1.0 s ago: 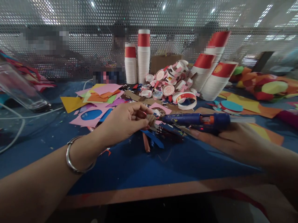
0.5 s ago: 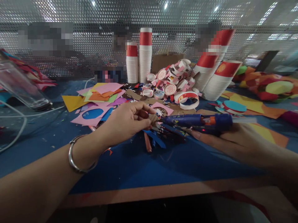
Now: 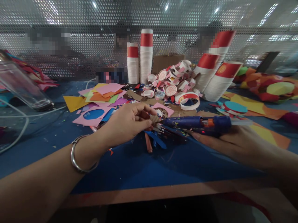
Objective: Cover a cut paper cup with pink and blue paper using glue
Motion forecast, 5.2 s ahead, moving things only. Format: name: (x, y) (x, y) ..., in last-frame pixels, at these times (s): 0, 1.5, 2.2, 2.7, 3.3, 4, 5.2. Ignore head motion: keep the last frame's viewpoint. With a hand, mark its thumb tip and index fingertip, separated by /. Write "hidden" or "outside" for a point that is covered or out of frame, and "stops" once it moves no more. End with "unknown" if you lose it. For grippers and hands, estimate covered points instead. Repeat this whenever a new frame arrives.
blue hot glue gun: (206, 125) hidden hidden hidden hidden (209, 116) (209, 116)
small brown cardboard piece: (154, 120) (149, 112) (143, 111) (143, 121) (146, 116) (153, 114) (155, 115)
long blue paper strip: (156, 139) (156, 139) (156, 139) (156, 139) (154, 131) (159, 130) (159, 130)
dark-handled scissors: (174, 134) (174, 134) (172, 131) (177, 127) (176, 124) (169, 124) (167, 129)
left hand: (155, 123)/(158, 116) (150, 113)/(151, 107) (145, 111)/(146, 110) (145, 120)/(144, 121) (147, 115)/(146, 116) (151, 112)/(148, 113) (155, 112)/(151, 113)

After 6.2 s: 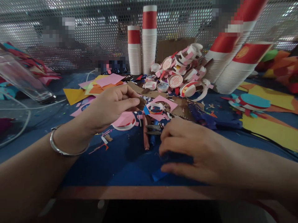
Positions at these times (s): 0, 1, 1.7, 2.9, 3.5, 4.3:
small brown cardboard piece: (141, 103) (143, 102) (147, 104) (153, 119) (156, 120) (157, 117)
long blue paper strip: (146, 111) (148, 119) (148, 119) hidden hidden hidden
short pointed blue paper piece: (158, 176) (165, 165) (162, 164) (158, 122) (160, 123) hidden
dark-handled scissors: (157, 130) (164, 130) (164, 130) hidden hidden hidden
left hand: (142, 101)/(140, 101) (143, 100)/(139, 101) (146, 102)/(142, 103) (161, 117)/(149, 119) (169, 129)/(151, 122) (162, 123)/(155, 126)
right hand: (163, 167)/(163, 158) (163, 173)/(156, 167) (159, 168)/(154, 166) (159, 124)/(164, 123) (160, 126)/(165, 123) (161, 118)/(164, 124)

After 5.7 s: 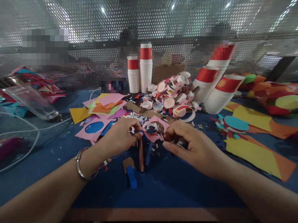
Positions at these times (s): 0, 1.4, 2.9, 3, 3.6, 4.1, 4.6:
long blue paper strip: hidden (132, 124) (140, 130) (142, 131) (142, 133) stops
pink pen: (141, 154) (141, 154) (171, 143) (170, 143) (168, 144) stops
left hand: (141, 133)/(139, 133) (135, 119)/(130, 122) (145, 131)/(136, 134) (147, 133)/(137, 135) (148, 135)/(137, 137) (148, 136)/(138, 138) (150, 138)/(139, 137)
right hand: (164, 143)/(167, 144) (169, 147)/(167, 147) (160, 141)/(159, 140) (159, 141)/(158, 140) (158, 141)/(157, 141) (157, 142)/(156, 145) (158, 142)/(156, 141)

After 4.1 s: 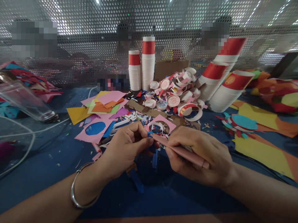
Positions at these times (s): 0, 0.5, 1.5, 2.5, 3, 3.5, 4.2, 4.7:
long blue paper strip: (150, 135) (150, 136) (150, 136) (150, 137) (142, 126) (140, 124) (155, 136) (157, 139)
pink pen: (181, 151) (182, 149) (184, 152) (193, 145) (182, 144) (152, 149) (167, 162) (167, 162)
left hand: (158, 139)/(147, 140) (160, 141)/(147, 139) (159, 140)/(147, 140) (157, 137)/(145, 138) (149, 124)/(138, 129) (145, 125)/(136, 128) (164, 144)/(150, 142) unknown
right hand: (170, 145)/(170, 149) (171, 145)/(170, 145) (173, 146)/(172, 151) (179, 141)/(181, 143) (174, 143)/(168, 142) (163, 162)/(157, 159) (163, 149)/(163, 146) (163, 150)/(169, 157)

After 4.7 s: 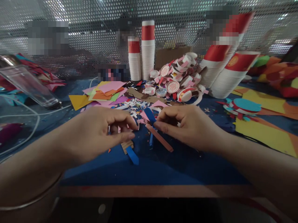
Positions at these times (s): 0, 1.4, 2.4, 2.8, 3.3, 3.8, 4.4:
blue hot glue gun: hidden hidden hidden (199, 121) (207, 124) (210, 127) (218, 134)
small brown cardboard piece: hidden (147, 125) (112, 88) (123, 100) (146, 115) (149, 121) (152, 126)
long blue paper strip: (150, 116) (146, 140) stops
short pointed blue paper piece: hidden (153, 140) (121, 100) (124, 111) hidden hidden hidden
right hand: (156, 125)/(161, 131) (149, 124)/(162, 135) (150, 129)/(160, 136) (193, 122)/(195, 122) (214, 130)/(204, 118) unknown

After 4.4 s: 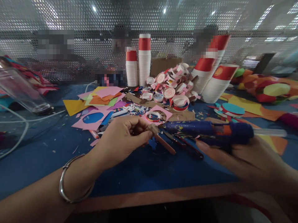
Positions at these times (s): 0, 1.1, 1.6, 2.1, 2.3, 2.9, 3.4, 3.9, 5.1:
blue hot glue gun: (219, 133) (215, 137) (215, 138) (215, 138) (218, 131) (206, 114) (211, 123) stops
small brown cardboard piece: (153, 129) (154, 130) (153, 130) (153, 130) (156, 126) (147, 116) (142, 113) (140, 114) (154, 124)
long blue paper strip: (153, 144) (153, 144) (153, 144) (153, 144) (153, 144) (153, 144) (149, 142) (156, 140) (163, 136)
short pointed blue paper piece: hidden hidden hidden hidden hidden hidden hidden (136, 127) (154, 111)
left hand: (154, 134)/(154, 133) (156, 134)/(154, 135) (157, 135)/(155, 135) (156, 134)/(156, 136) (156, 131)/(158, 128) (148, 118)/(149, 118) (143, 113)/(142, 113) (141, 116)/(134, 117) (161, 127)/(152, 129)
right hand: (198, 145)/(190, 141) (199, 146)/(181, 128) unknown

